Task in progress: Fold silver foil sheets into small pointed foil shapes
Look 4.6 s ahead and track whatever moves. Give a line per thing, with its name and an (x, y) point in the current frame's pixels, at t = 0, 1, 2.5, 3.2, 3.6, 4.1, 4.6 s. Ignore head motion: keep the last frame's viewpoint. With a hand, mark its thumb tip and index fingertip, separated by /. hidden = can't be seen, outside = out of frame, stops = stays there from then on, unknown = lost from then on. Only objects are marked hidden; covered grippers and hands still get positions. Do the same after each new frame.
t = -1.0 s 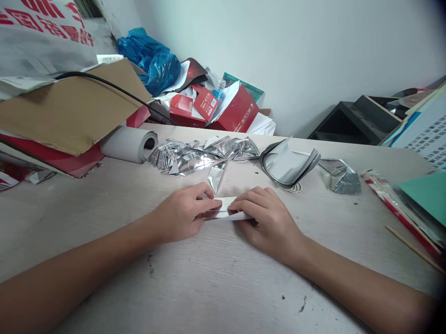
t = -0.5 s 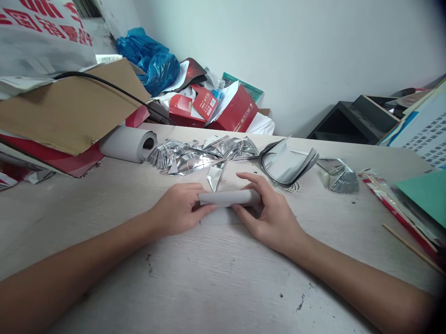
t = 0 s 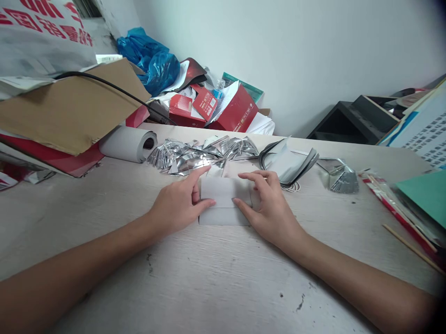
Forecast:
silver foil sheet with white paper backing: (225, 201) (220, 221) (220, 214) (221, 207) (223, 204) stops
left hand: (210, 201)/(210, 169) (213, 207)/(220, 207) (219, 237)/(215, 218) (219, 224)/(212, 218) (214, 210)/(219, 205) (209, 210)/(216, 214) (215, 221)/(217, 217)
right hand: (238, 199)/(239, 176) (228, 243)/(215, 234) (226, 234)/(219, 217) (229, 225)/(226, 219) (235, 209)/(227, 196) (239, 206)/(237, 206) (240, 214)/(230, 215)

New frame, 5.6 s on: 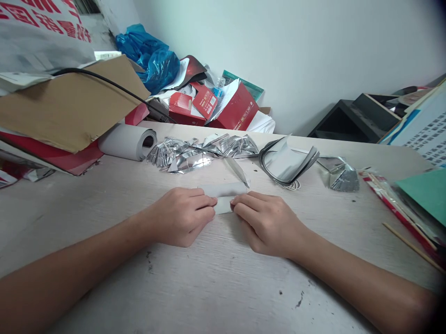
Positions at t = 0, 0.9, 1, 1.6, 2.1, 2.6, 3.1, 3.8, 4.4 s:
silver foil sheet with white paper backing: (224, 199) (223, 207) (223, 209) (223, 203) (222, 205) (223, 204) (222, 206) (221, 202) (221, 208)
left hand: (208, 215)/(209, 220) (215, 220)/(222, 221) (214, 220)/(222, 220) (214, 220)/(221, 219) (213, 220)/(219, 220) (210, 220)/(218, 219) (204, 213)/(213, 209) (210, 198)/(211, 179) (210, 197)/(212, 193)
right hand: (244, 217)/(237, 218) (228, 229)/(230, 216) (226, 235)/(228, 216) (231, 234)/(228, 229) (230, 226)/(225, 223) (232, 223)/(228, 222) (242, 222)/(230, 220) (230, 234)/(234, 225) (231, 229)/(217, 221)

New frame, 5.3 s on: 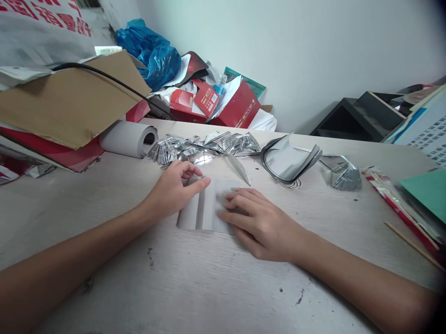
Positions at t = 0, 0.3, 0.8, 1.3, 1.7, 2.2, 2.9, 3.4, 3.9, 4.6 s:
silver foil sheet with white paper backing: (213, 205) (212, 192) (218, 188) (220, 191) (220, 186) (221, 186) (222, 193) (219, 194) (218, 189) (219, 187)
left hand: (209, 177)/(200, 173) (197, 155)/(189, 154) (214, 199)/(205, 156) (207, 191)/(216, 193) (219, 220)/(223, 196) (207, 199)/(222, 195) (216, 222)/(214, 205) (204, 174)/(192, 160) (215, 190)/(193, 163) (213, 192)/(207, 164)
right hand: (234, 224)/(219, 216) (230, 226)/(214, 209) (229, 226)/(214, 205) (243, 212)/(222, 198) (241, 204)/(228, 197) (241, 200)/(228, 191) (235, 215)/(231, 201) (237, 210)/(226, 204) (235, 215)/(222, 206) (234, 218)/(222, 208)

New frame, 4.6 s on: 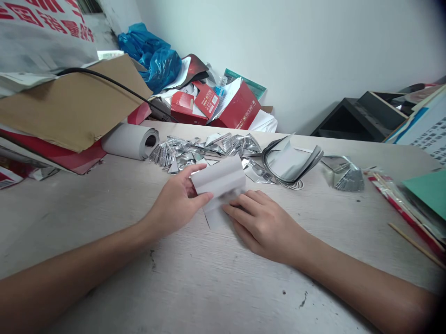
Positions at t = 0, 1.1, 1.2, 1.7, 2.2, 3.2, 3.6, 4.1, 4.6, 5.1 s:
left hand: (215, 194)/(208, 166) (217, 189)/(207, 169) (216, 189)/(207, 170) (217, 197)/(211, 171) (219, 201)/(211, 181) (206, 204)/(214, 199) (215, 198)/(218, 186) (215, 200)/(218, 184) (217, 204)/(221, 184) (215, 203)/(222, 184)
right hand: (235, 219)/(224, 210) (232, 223)/(221, 211) (233, 223)/(221, 210) (232, 222)/(219, 207) (233, 221)/(220, 204) (230, 230)/(218, 215) (242, 213)/(222, 201) (245, 212)/(225, 195) (235, 215)/(222, 203) (239, 218)/(219, 206)

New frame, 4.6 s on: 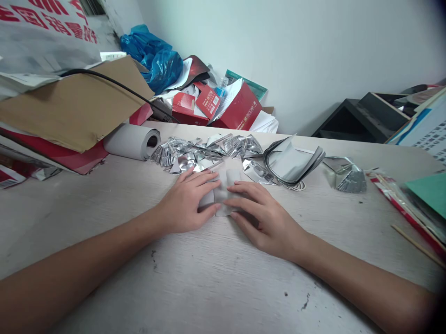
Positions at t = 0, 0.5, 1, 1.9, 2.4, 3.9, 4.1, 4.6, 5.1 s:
silver foil sheet with white paper backing: (222, 193) (222, 193) (222, 193) (225, 198) (225, 196) (228, 214) (228, 212) (225, 210) (224, 211)
left hand: (218, 204)/(222, 184) (216, 204)/(223, 185) (209, 197)/(223, 172) (219, 217)/(218, 205) (219, 216)/(211, 211) (200, 204)/(215, 202) (197, 204)/(212, 199) (208, 205)/(220, 195) (210, 211)/(222, 195)
right hand: (236, 216)/(223, 203) (240, 219)/(221, 207) (237, 214)/(222, 203) (238, 208)/(228, 201) (234, 222)/(228, 207) (250, 210)/(230, 195) (259, 222)/(233, 196) (253, 200)/(234, 194) (247, 207)/(230, 198)

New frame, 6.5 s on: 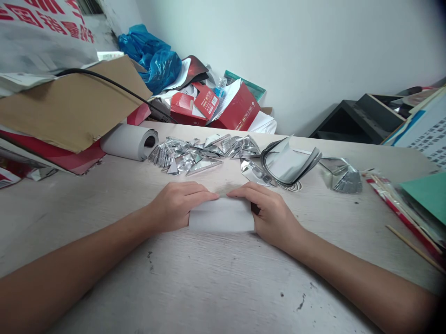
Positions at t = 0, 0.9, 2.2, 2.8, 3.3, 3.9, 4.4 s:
silver foil sheet with white paper backing: (222, 212) (218, 210) (218, 190) (220, 195) (222, 196) (221, 197) (220, 199)
left hand: (206, 206)/(219, 199) (211, 239)/(220, 196) (205, 195)/(217, 185) (203, 186)/(209, 175) (209, 190)/(213, 184) (210, 203)/(222, 196) (208, 204)/(222, 192)
right hand: (249, 204)/(228, 197) (247, 228)/(222, 203) (232, 225)/(215, 208) (232, 225)/(215, 209) (228, 230)/(214, 209) stops

